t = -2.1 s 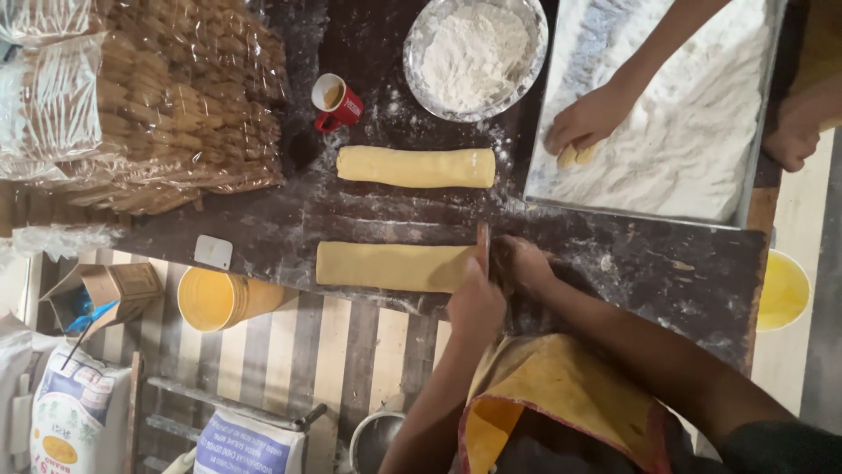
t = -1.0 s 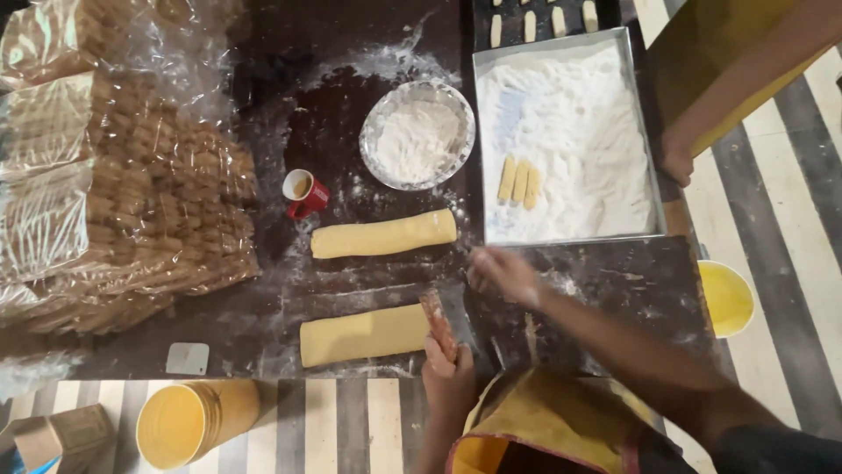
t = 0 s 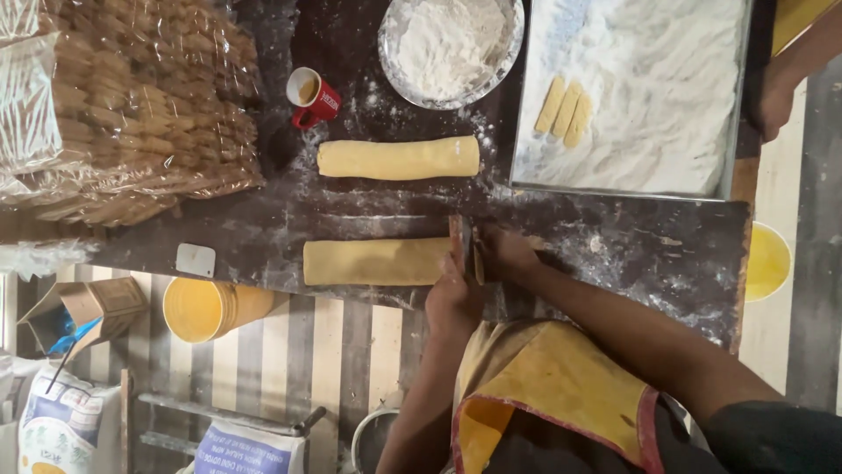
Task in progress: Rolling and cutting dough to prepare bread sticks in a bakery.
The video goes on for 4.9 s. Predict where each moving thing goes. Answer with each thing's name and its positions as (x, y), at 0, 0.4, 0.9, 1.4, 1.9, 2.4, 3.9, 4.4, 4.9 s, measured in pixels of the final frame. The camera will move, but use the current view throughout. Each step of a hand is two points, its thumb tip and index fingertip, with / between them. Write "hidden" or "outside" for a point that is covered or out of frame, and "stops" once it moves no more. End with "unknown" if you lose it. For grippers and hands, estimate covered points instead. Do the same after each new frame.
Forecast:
metal dough scraper with wooden handle: (463, 248) (468, 206) (457, 248) (462, 206) (449, 255) (454, 265) (451, 250) (457, 212) (438, 257)
bunch of cut dough strips: (479, 263) (480, 260) (482, 256) (491, 271) (514, 243) (604, 118) stops
bunch of cut dough strips: hidden hidden hidden hidden hidden hidden (477, 261) (489, 277) (510, 224)
left hand: (468, 278)/(448, 246) (480, 235)/(462, 223) (467, 278)/(444, 257) (478, 235)/(458, 222) (461, 282)/(433, 263) (471, 295)/(438, 272) (475, 274)/(441, 235) (469, 244)/(450, 224) (448, 284)/(420, 268)
right hand: (476, 240)/(479, 231) (478, 246)/(480, 226) (486, 240)/(488, 232) (477, 243)/(475, 235) (518, 239)/(515, 221) (531, 202)/(527, 186) (478, 242)/(481, 231) (477, 258)/(472, 244) (508, 237)/(505, 220)

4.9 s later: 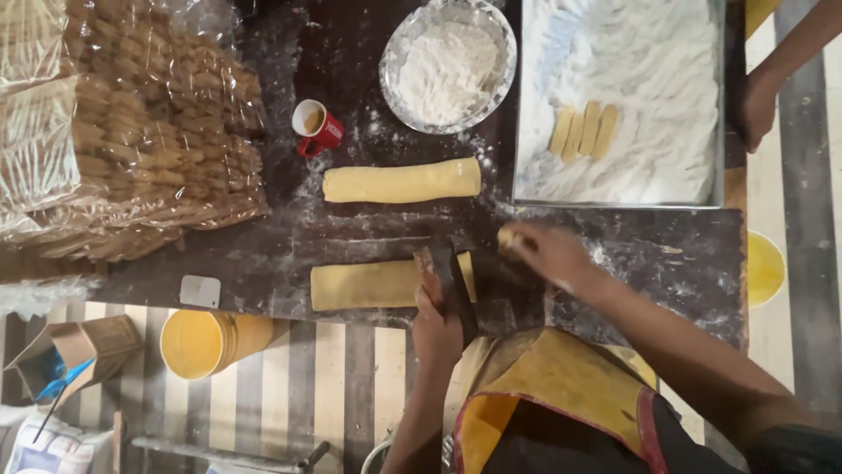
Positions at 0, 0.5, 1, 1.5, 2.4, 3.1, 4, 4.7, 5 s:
metal dough scraper with wooden handle: (441, 274) (441, 274) (453, 267) (455, 251) (451, 249) (439, 274) (448, 269) (437, 267) (440, 272)
bunch of cut dough strips: (509, 238) (535, 166) stops
bunch of cut dough strips: hidden hidden hidden (482, 285) (484, 297) (546, 102) (540, 90) stops
left hand: (452, 299)/(423, 285) (456, 295)/(430, 274) (461, 291)/(440, 268) (470, 268)/(444, 240) (463, 273)/(440, 246) (461, 308)/(424, 285) (458, 298)/(437, 281) (467, 298)/(425, 259) (470, 303)/(424, 280)
right hand: (508, 251)/(504, 235) (494, 253)/(490, 239) (462, 266)/(462, 255) (477, 266)/(478, 260) (470, 268)/(464, 259) (532, 130)/(532, 114) (460, 265)/(460, 254) (470, 261)/(471, 253) (462, 259)/(460, 252)

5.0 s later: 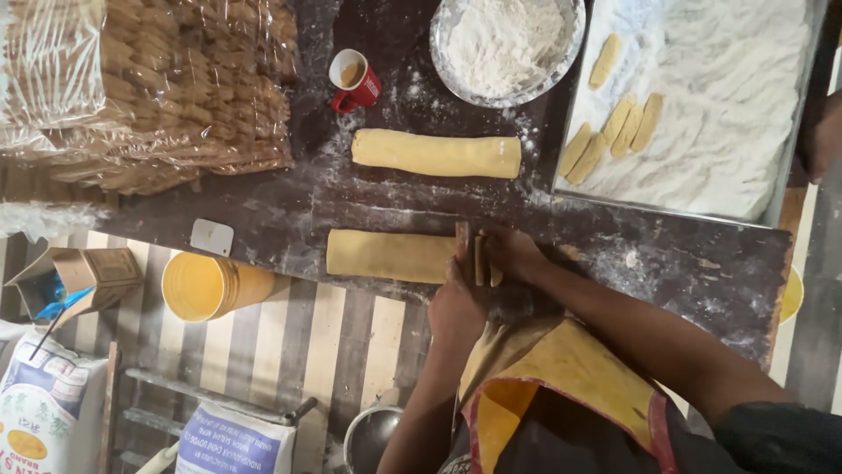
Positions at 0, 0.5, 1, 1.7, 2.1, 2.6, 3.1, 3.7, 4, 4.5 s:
metal dough scraper with wooden handle: (466, 253) (469, 224) (460, 262) (494, 271) (400, 302) (454, 251) (468, 237) (447, 252) (451, 249) (458, 208)
bunch of cut dough strips: (488, 265) (520, 243) (559, 217) (615, 163) stops
bunch of cut dough strips: hidden hidden hidden hidden hidden (476, 260) (476, 259) (477, 259) (477, 259) (488, 275)
left hand: (495, 288)/(447, 258) (478, 251)/(461, 208) (472, 291)/(442, 270) (504, 311)/(485, 296) (398, 315)/(372, 306) (465, 278)/(444, 234) (477, 262)/(458, 223) (454, 282)/(426, 259) (457, 279)/(434, 255) (465, 240)/(443, 214)
right hand: (485, 240)/(483, 233) (483, 261)/(476, 246) (568, 227)/(567, 208) (524, 242)/(522, 247) (536, 293)/(543, 305) (476, 258)/(480, 243) (476, 242)/(477, 235) (482, 247)/(482, 235) (481, 247)/(480, 230) (473, 250)/(475, 236)

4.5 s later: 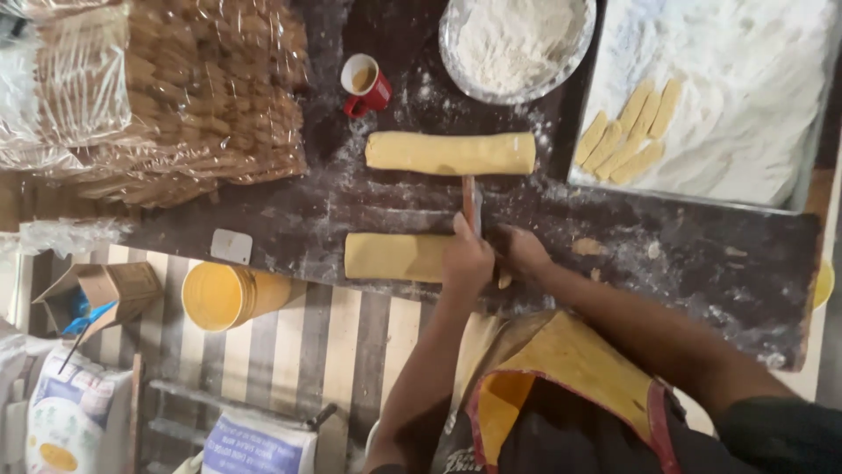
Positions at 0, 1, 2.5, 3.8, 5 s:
metal dough scraper with wooden handle: (472, 211) (466, 260) (462, 202) (460, 250) (505, 256)
bunch of cut dough strips: (504, 276) (694, 115) (682, 111) stops
bunch of cut dough strips: hidden hidden hidden (494, 255) (693, 40)
left hand: (480, 242)/(458, 217) (476, 292)/(451, 268) (471, 235)/(456, 219) (468, 275)/(448, 259) unknown
right hand: (488, 251)/(489, 238) (653, 148)/(645, 139) (481, 239)/(476, 225) (489, 241)/(490, 230) (540, 249)/(533, 250)

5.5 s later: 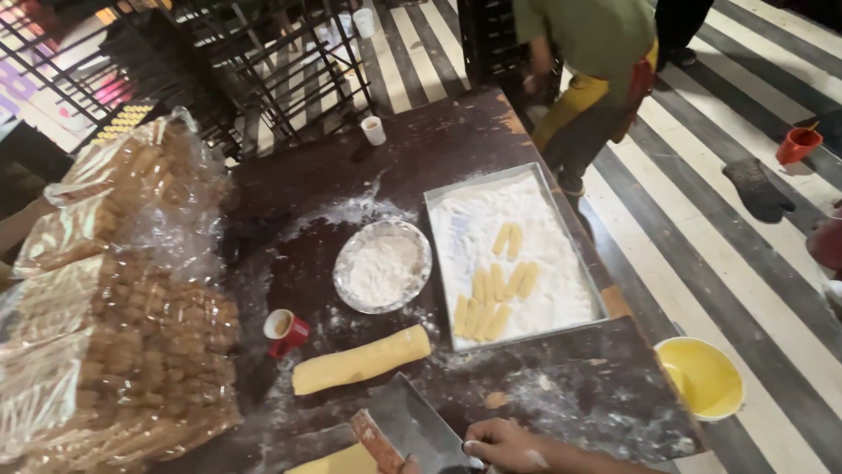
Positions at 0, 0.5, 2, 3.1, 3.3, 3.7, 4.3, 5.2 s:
metal dough scraper with wooden handle: (410, 427) (374, 460) outside outside outside (398, 438) (392, 388) (399, 434)
right hand: (466, 442)/(472, 451) (412, 444)/(421, 450) outside/(354, 464) outside/(377, 436) (403, 448)/(398, 411) (426, 431)/(422, 417) (421, 431)/(418, 422) (413, 431)/(414, 420)

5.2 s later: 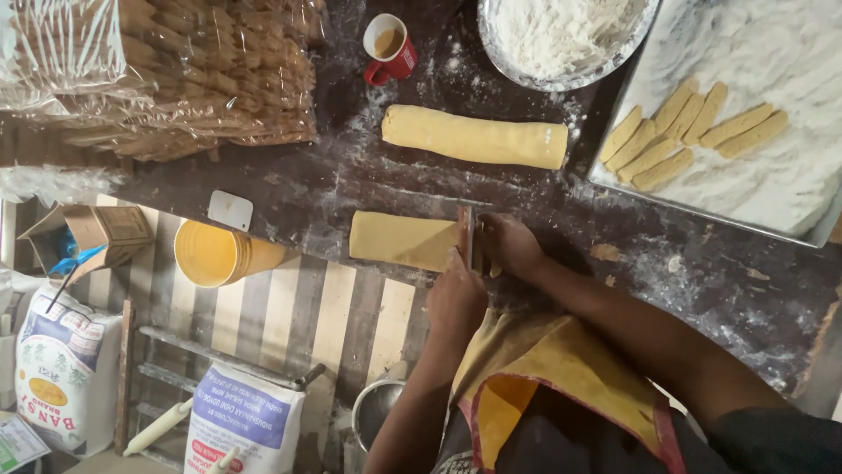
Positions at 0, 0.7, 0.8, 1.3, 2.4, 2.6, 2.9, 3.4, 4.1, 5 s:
metal dough scraper with wooden handle: (470, 240) (446, 241) (440, 240) (464, 240) (465, 190) (466, 220) (458, 238) (465, 215) (449, 251) (519, 278)
bunch of cut dough strips: (489, 257) (505, 254) (528, 234) (685, 47) (685, 47) (685, 47) (685, 47) (685, 47) (685, 47) hidden
bunch of cut dough strips: hidden hidden hidden hidden hidden (491, 254) (483, 249) (492, 247) (508, 244) (768, 84)
left hand: (473, 267)/(455, 247) (457, 269)/(428, 245) (447, 265)/(425, 252) (470, 269)/(441, 246) (474, 226)/(455, 203) (475, 243)/(452, 217) (463, 268)/(443, 230) (471, 236)/(455, 221) (459, 287)/(438, 269) (523, 326)/(514, 310)
right hand: (478, 234)/(481, 221) (504, 237)/(505, 224) (531, 225)/(534, 207) (559, 145)/(560, 131) (478, 236)/(479, 224) (489, 231)/(486, 225) (484, 232)/(485, 223) (474, 226)/(477, 212) (517, 244)/(514, 229) (548, 248)/(541, 259)

